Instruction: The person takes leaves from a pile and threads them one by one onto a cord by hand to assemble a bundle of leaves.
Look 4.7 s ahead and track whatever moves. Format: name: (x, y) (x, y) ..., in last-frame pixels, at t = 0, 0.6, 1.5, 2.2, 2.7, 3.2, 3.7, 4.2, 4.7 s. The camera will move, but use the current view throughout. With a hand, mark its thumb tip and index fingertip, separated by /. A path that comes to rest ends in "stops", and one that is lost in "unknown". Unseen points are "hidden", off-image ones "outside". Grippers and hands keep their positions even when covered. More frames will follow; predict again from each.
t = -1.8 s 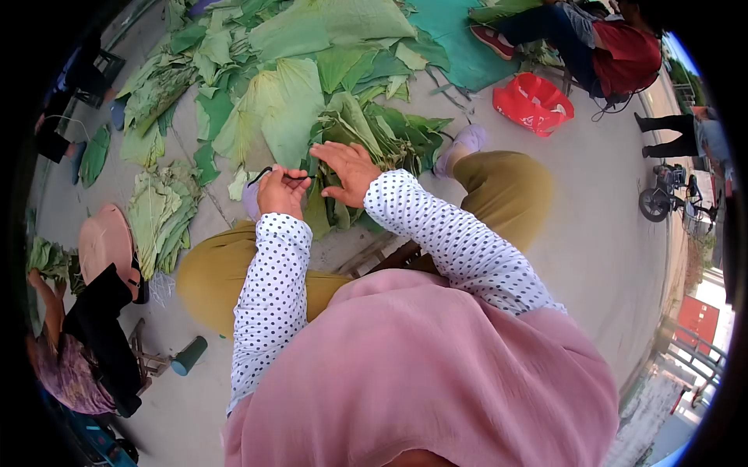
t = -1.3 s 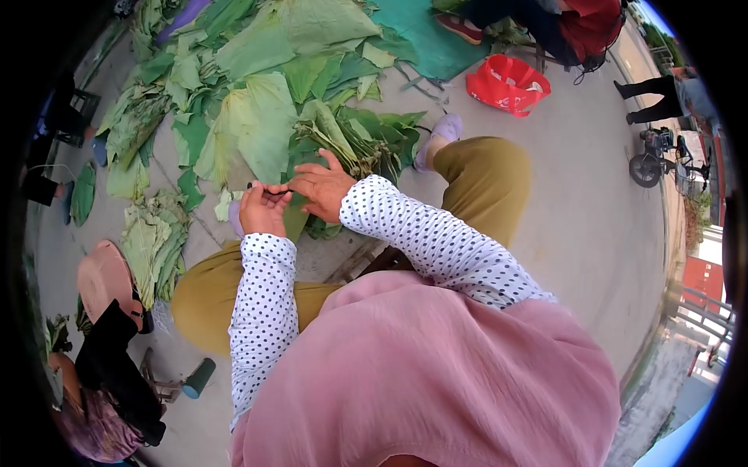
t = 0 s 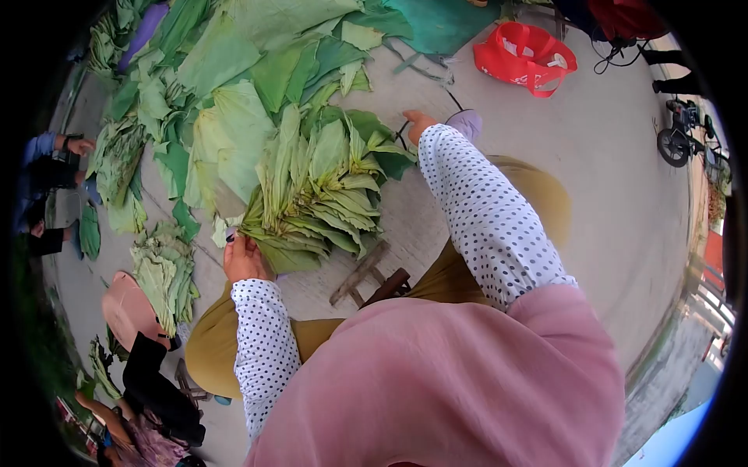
bundle of threaded green leaves: (318, 187) (312, 216) (331, 256) (329, 266) (341, 225) (339, 216) (341, 224) (344, 230) (343, 215)
black cord: (403, 135) (395, 128) (401, 162) (419, 174) (429, 178) (424, 171) (461, 163) (493, 176) (430, 179)
left hand: (238, 233)/(238, 235) (233, 238)/(235, 242) (251, 253)/(253, 254) (234, 273)/(238, 273) (257, 241)/(259, 245) (260, 242)/(261, 245) (264, 241)/(266, 245) (265, 241)/(266, 243) (272, 243)/(270, 247)
right hand: (410, 135)/(401, 121) (413, 121)/(414, 115) (438, 165)/(436, 163) (463, 154)/(456, 153) (455, 165)/(457, 158) (462, 160)/(458, 141) (538, 140)/(534, 124) (586, 172)/(583, 161) (489, 145)/(478, 119)

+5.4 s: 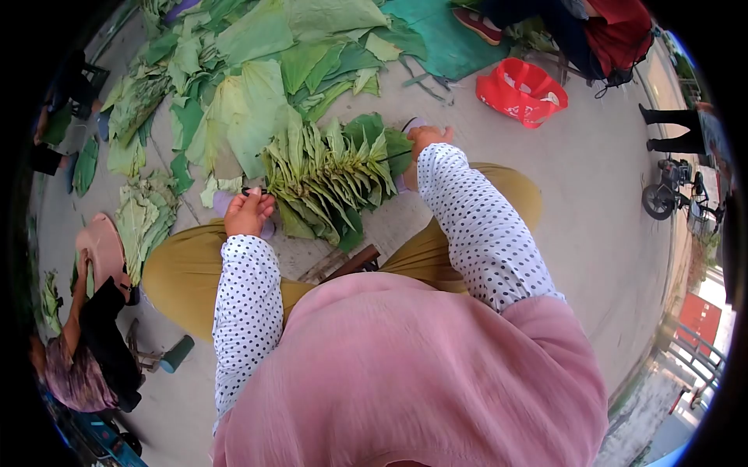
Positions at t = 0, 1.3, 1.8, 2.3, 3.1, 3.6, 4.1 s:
black cord: (400, 153) (257, 192) stops
right hand: (421, 147)/(412, 137) (371, 167)/(364, 152) (365, 168)/(356, 149) (380, 163)/(373, 144) (365, 162)/(361, 143) (364, 168)/(357, 155) (342, 169)/(336, 157)

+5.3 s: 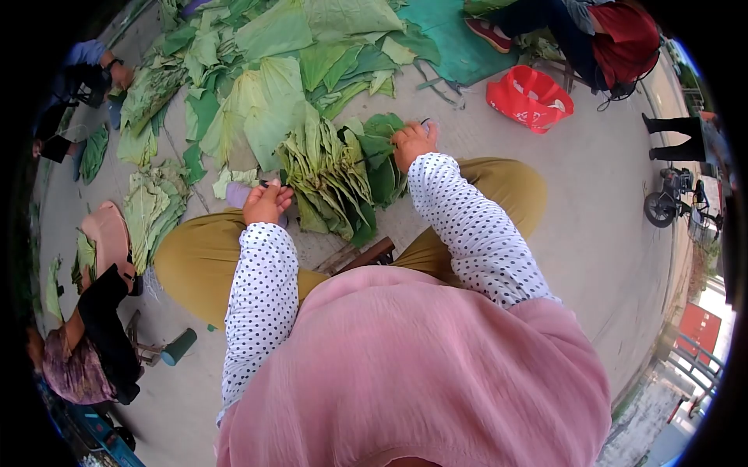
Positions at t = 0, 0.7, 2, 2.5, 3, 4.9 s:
right hand: (400, 148)/(397, 138) (390, 150)/(389, 143) (366, 171)/(358, 155) (388, 158)/(387, 145) (356, 169)/(349, 156) (373, 165)/(367, 150)

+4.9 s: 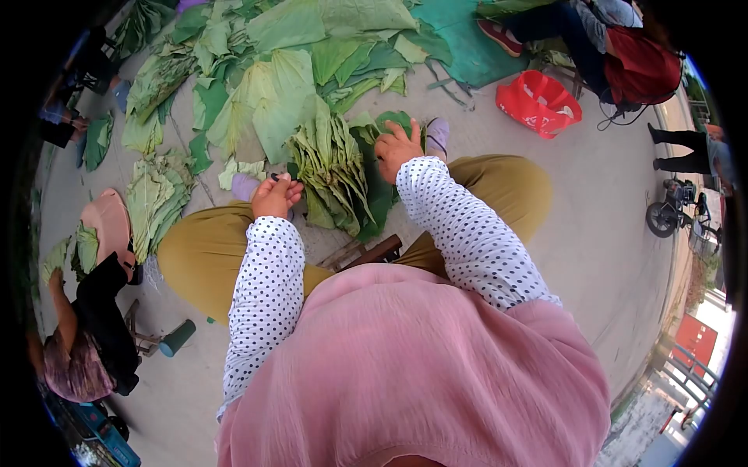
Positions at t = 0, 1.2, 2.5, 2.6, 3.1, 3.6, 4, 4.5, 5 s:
right hand: (386, 163)/(380, 148) (369, 166)/(367, 152) (370, 169)/(361, 158) (375, 164)/(369, 156) (352, 167)/(346, 156) (338, 171)/(331, 157) (360, 160)/(357, 145) (346, 161)/(339, 154) (336, 182)/(327, 166)

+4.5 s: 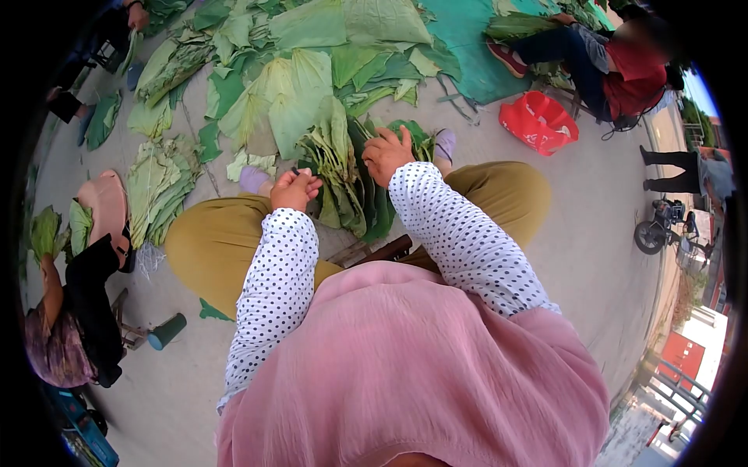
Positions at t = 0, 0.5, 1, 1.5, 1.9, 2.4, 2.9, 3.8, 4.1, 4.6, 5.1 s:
right hand: (371, 164)/(365, 157) (361, 183)/(353, 167) (356, 181)/(351, 161) (378, 174)/(374, 155) (347, 177)/(339, 157) (358, 174)/(353, 155) (373, 167)/(366, 155) (363, 169)/(358, 153) (332, 177)/(327, 159) (347, 165)/(341, 156) (365, 161)/(365, 143)

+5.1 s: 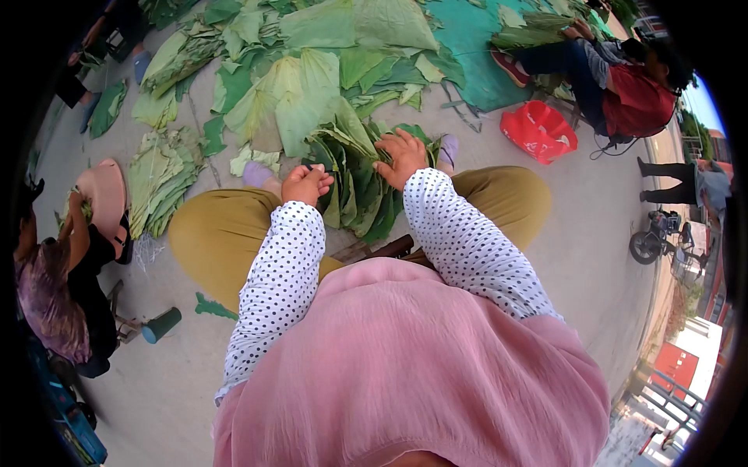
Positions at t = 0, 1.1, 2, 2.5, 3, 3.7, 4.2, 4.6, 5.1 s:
black cord: (314, 168) (320, 170) (338, 170) (283, 151) (302, 118) (409, 37) (387, 45) (358, 82) (352, 97)
pale green folded leaf: hidden hidden hidden hidden hidden (299, 118) (302, 101) (345, 114) (355, 118)
left hand: (320, 165)/(320, 168) (318, 165)/(318, 169) (325, 165)/(324, 168) (243, 133)/(252, 127) (245, 72)/(260, 61) (286, 109)/(275, 103) (286, 89)/(282, 89) (320, 98)/(317, 91) (328, 101)/(325, 92)
right hand: (380, 163)/(380, 146) (358, 170)/(353, 158) (365, 175)/(356, 159) (355, 184)/(352, 180) (321, 142)/(310, 150) (410, 48)/(392, 45) (402, 48)/(391, 49) (374, 84)/(371, 88) (366, 98)/(366, 102)

